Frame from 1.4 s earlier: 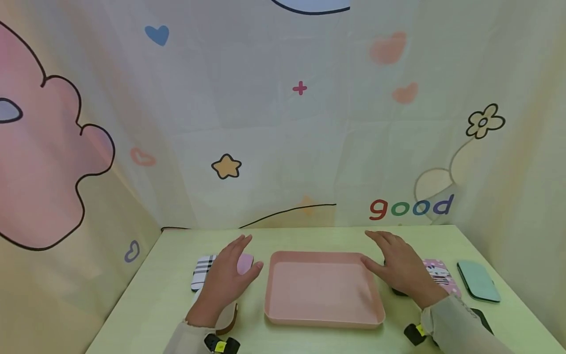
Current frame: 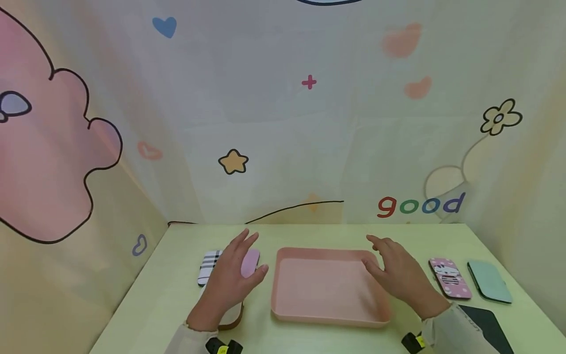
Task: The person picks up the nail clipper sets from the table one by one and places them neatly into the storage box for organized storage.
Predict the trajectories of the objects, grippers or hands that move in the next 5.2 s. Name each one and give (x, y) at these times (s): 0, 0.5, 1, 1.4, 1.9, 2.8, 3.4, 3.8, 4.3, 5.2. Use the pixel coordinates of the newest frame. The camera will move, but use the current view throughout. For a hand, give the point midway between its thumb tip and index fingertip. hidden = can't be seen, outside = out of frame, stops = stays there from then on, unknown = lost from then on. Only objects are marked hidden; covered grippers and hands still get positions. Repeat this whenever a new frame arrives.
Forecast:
left hand: (266, 246) (261, 247) (252, 249) (250, 253) (244, 262) (237, 298) (236, 299) (237, 299) stops
right hand: (360, 245) (368, 264) (370, 271) stops

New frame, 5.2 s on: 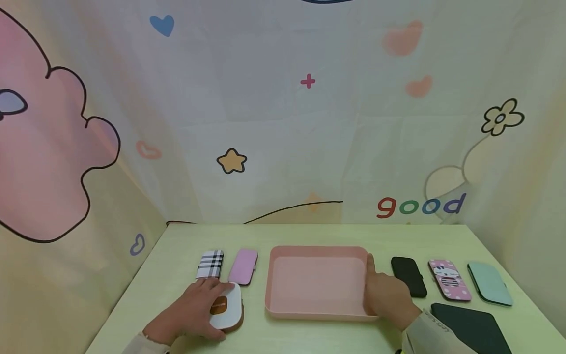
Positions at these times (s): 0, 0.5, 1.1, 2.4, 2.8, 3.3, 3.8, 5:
white and brown square nail clipper case: (221, 307) (229, 295) (248, 281) (293, 267) stops
left hand: (237, 302) (244, 291) (261, 277) (302, 263) (302, 262) (302, 268) (300, 271) (297, 270)

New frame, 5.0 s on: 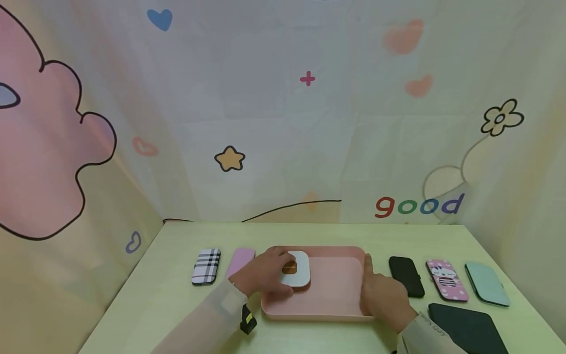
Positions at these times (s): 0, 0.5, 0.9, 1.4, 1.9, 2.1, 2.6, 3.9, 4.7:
plain pink nail clipper case: (241, 262) (241, 262) (241, 262) (241, 262) (241, 262) (241, 262) (246, 267) (246, 269) (253, 266)
left hand: (295, 269) (294, 270) (292, 266) (266, 254) (256, 265) (255, 265) (258, 263) (257, 265) (260, 258)

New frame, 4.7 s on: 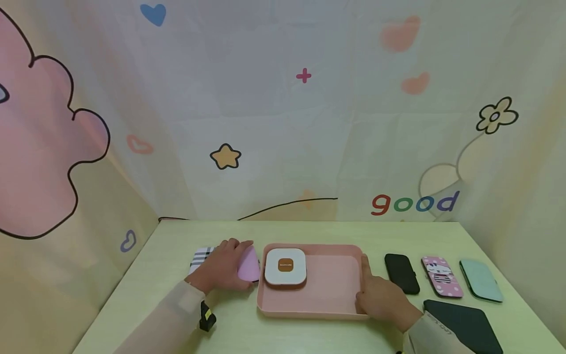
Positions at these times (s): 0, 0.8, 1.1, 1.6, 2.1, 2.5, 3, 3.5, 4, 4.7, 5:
plain pink nail clipper case: (248, 265) (259, 251) (274, 251) (307, 255) (326, 262) (344, 268) (348, 271) stops
left hand: (257, 257) (268, 246) (282, 246) (311, 248) (329, 256) (344, 263) (349, 267) (347, 275) (341, 276) (348, 274) (348, 273)

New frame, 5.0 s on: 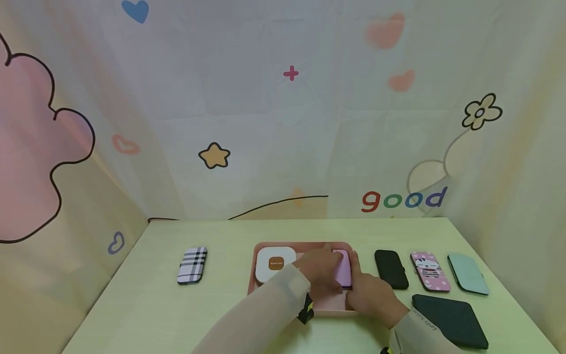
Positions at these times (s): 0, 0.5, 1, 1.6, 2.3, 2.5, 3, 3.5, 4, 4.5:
left hand: (339, 271) (336, 267) (319, 254) (284, 245) (241, 249) (229, 252) (215, 259) (212, 261) (211, 265) (214, 268)

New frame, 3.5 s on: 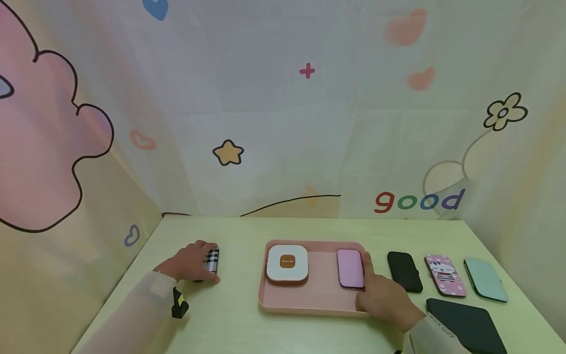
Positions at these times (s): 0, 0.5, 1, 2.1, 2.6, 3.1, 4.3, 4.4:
black and white plaid nail clipper case: (209, 262) (210, 266) (212, 270) (242, 258) (267, 259) (288, 260) (334, 263) (336, 265)
left hand: (224, 257) (223, 261) (225, 263) (255, 250) (276, 252) (294, 253) (337, 258) (338, 258)

